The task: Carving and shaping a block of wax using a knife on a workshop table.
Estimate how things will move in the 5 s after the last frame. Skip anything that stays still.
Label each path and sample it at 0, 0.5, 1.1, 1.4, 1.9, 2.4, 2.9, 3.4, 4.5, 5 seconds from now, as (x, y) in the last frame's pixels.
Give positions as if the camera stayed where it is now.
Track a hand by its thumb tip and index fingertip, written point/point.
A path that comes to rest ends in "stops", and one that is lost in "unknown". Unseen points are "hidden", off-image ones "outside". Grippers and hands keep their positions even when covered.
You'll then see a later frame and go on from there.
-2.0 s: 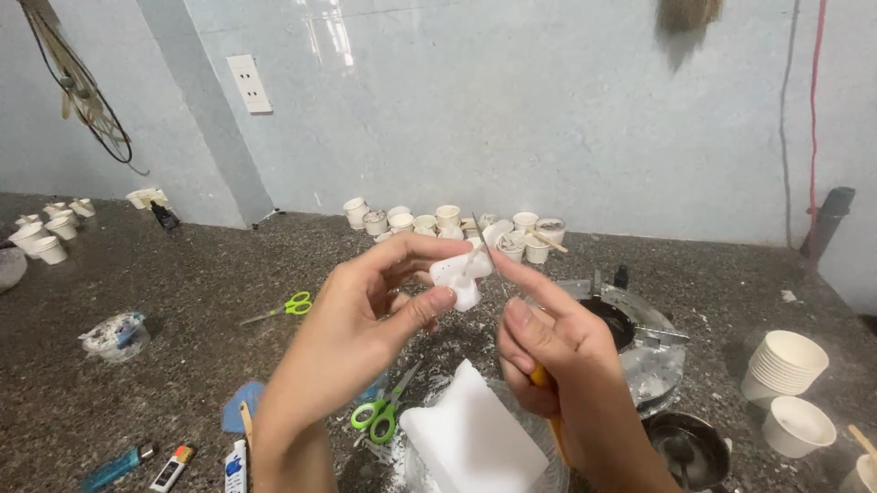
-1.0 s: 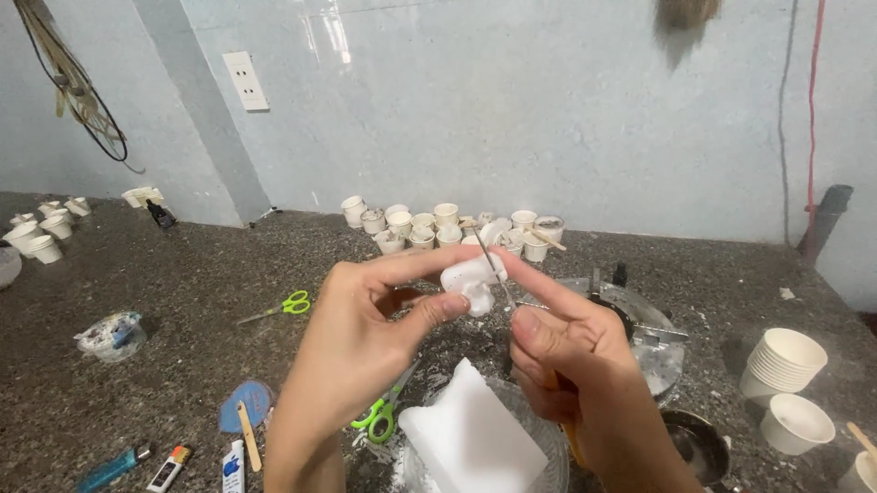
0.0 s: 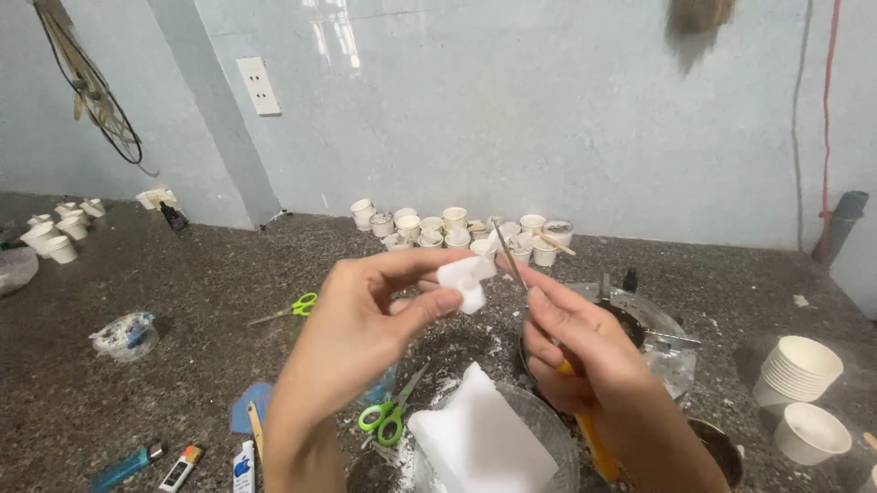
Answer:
small white heart-shaped wax piece: (466, 281) (464, 283) (473, 297) (472, 294) (468, 295) (477, 304) (486, 314) (433, 259) (483, 272) (516, 289)
knife with orange handle: (555, 346) (525, 340) (532, 344) (524, 349) (525, 349) (537, 356) (538, 351) (488, 349) (564, 336) (607, 328)
left hand: (464, 297)/(479, 255) (461, 299)/(468, 252) (466, 309)/(480, 273) (460, 308)/(478, 271) (457, 310)/(471, 271) (464, 314)/(485, 280) (480, 330)/(485, 287) (431, 279)/(430, 217) (482, 291)/(480, 250) (528, 327)/(519, 253)
right hand: (530, 293)/(499, 260) (509, 331)/(496, 251) (523, 335)/(499, 267) (515, 346)/(495, 258) (512, 341)/(491, 260) (522, 347)/(495, 270) (539, 332)/(502, 274) (482, 308)/(451, 309) (496, 319)/(493, 286) (553, 289)/(520, 275)

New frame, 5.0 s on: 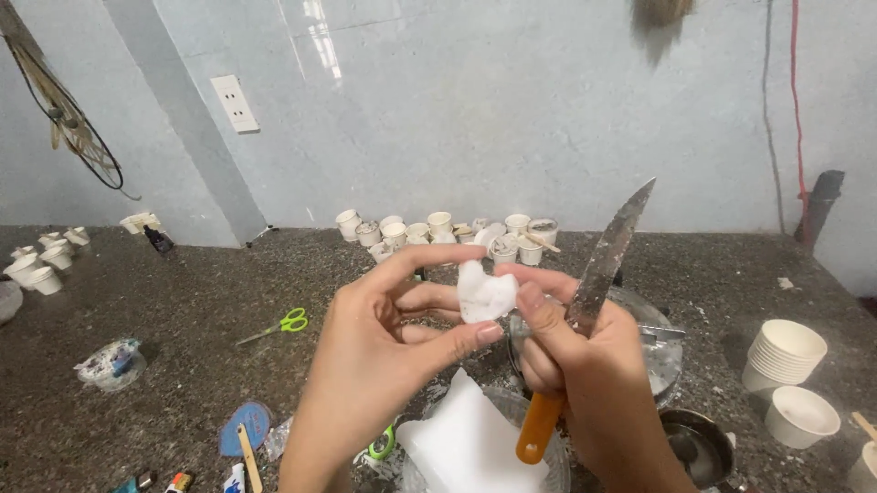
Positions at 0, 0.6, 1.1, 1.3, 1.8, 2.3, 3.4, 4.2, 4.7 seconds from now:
small white heart-shaped wax piece: (485, 293) (462, 275) (446, 274) (446, 274) (453, 274) (456, 278) (439, 323) (431, 371) (440, 377)
knife with orange handle: (578, 326) (543, 334) (509, 324) (510, 329) (507, 333) (503, 341) (486, 359) (491, 422) (503, 446)
left hand: (496, 331)/(484, 257) (485, 311)/(446, 258) (454, 309)/(453, 234) (449, 304)/(453, 238) (454, 298)/(460, 244) (453, 304)/(461, 253) (443, 338)/(437, 293) (429, 388)/(434, 348) (448, 396)/(443, 363)
right hand: (522, 290)/(492, 278) (546, 278)/(506, 299) (493, 318)/(484, 246) (499, 321)/(483, 255) (494, 335)/(476, 262) (488, 342)/(479, 266) (461, 358)/(458, 320) (479, 413)/(474, 355) (476, 413)/(472, 362)

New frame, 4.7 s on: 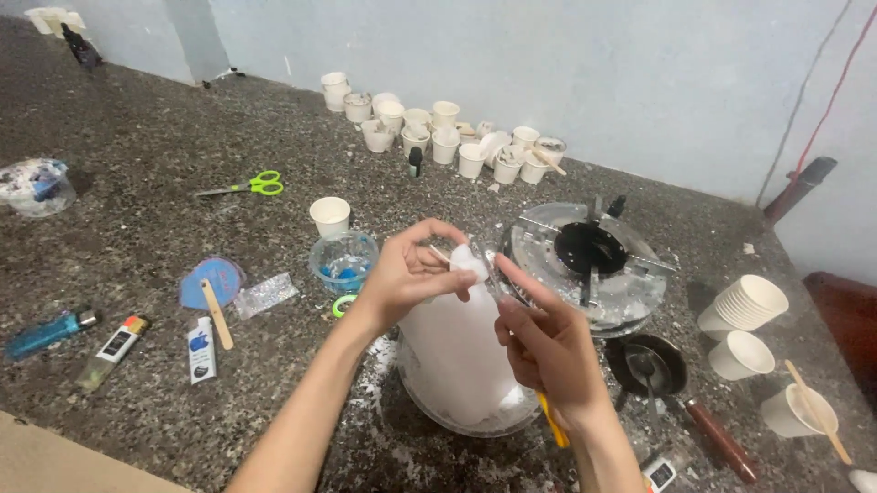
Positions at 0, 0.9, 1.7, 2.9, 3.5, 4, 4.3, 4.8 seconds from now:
small white heart-shaped wax piece: (467, 263) (466, 257) (478, 270) (477, 268) (475, 275) (473, 280) (473, 279) (447, 246)
knife with orange handle: (521, 336) (557, 312) (517, 322) (518, 331) (521, 340) stops
left hand: (475, 282)/(469, 250) (477, 273)/(479, 252) (487, 284)/(495, 270) (489, 279)/(491, 264) (489, 290)/(495, 276) (487, 294)/(496, 279) (484, 296)/(495, 280) (464, 259)/(458, 259)
right hand: (504, 302)/(499, 255) (558, 297)/(524, 281) (498, 310)/(501, 261) (515, 307)/(506, 261) (512, 315)/(503, 268) (514, 318)/(502, 277) (515, 320)/(494, 284) (512, 314)/(489, 265)

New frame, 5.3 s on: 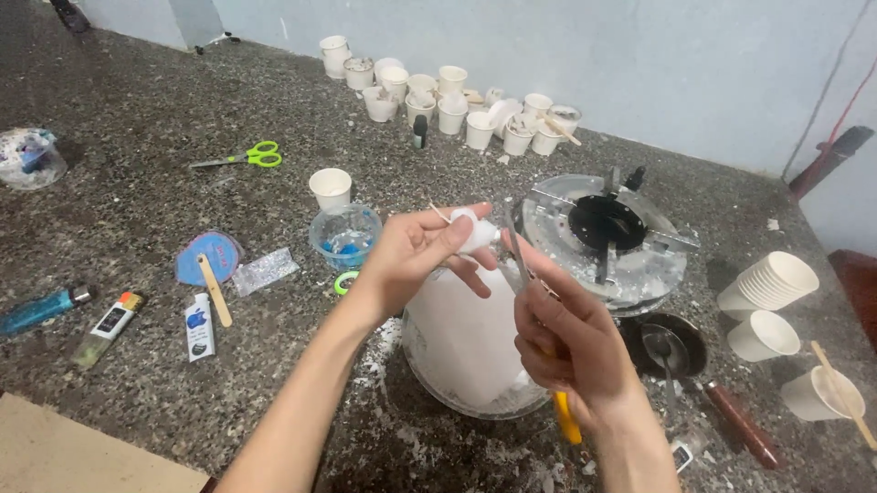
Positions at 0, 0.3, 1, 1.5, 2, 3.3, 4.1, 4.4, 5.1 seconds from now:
small white heart-shaped wax piece: (474, 231) (476, 242) (468, 235) (472, 237) (476, 247) (483, 258) (484, 265) (475, 254) (451, 218)
left hand: (473, 222)/(495, 259) (476, 227)/(505, 204) (493, 248)/(494, 205) (483, 250)/(484, 216) (480, 250)/(474, 229) (475, 259)/(479, 245) (490, 272)/(488, 248) (485, 267)/(489, 233) (466, 229)/(467, 227)
right hand: (532, 286)/(506, 236) (513, 304)/(506, 236) (531, 289)/(530, 225) (533, 293)/(522, 234) (511, 301)/(507, 233) (510, 302)/(513, 247) (525, 303)/(519, 254) (522, 295)/(503, 247) (530, 291)/(499, 247)

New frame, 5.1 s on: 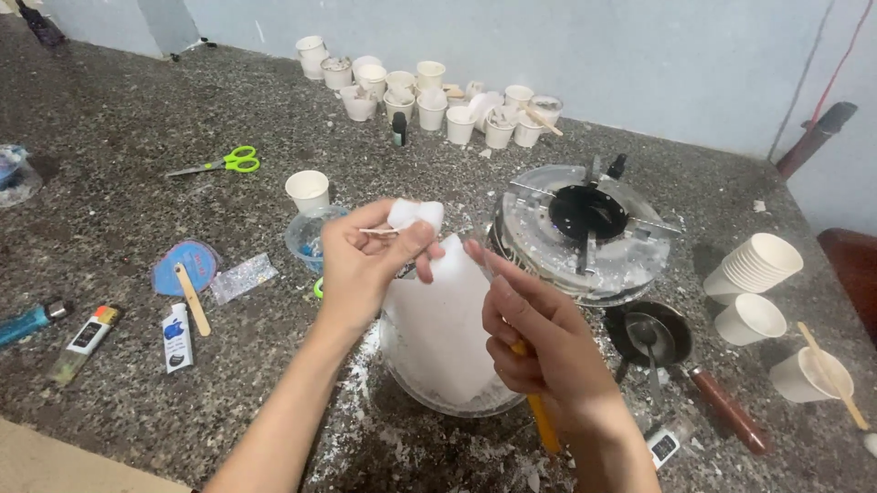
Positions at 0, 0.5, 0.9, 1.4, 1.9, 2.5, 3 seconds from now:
small white heart-shaped wax piece: (417, 216) (445, 240) (447, 235) (454, 228) (444, 241) (442, 244) (442, 253)
knife with orange handle: (510, 329) (507, 327) (504, 320) (498, 310) (486, 309) (484, 308) (485, 320)
left hand: (431, 227)/(434, 224) (459, 259)/(457, 219) (454, 251)/(463, 201) (469, 275)/(462, 188) (458, 258)/(466, 216) (457, 255)/(469, 233) (458, 266)/(472, 226)
right hand: (499, 287)/(469, 244) (500, 286)/(477, 229) (492, 289)/(476, 226) (486, 292)/(485, 222) (475, 304)/(473, 241) (471, 305)/(469, 251) (469, 315)/(471, 224)

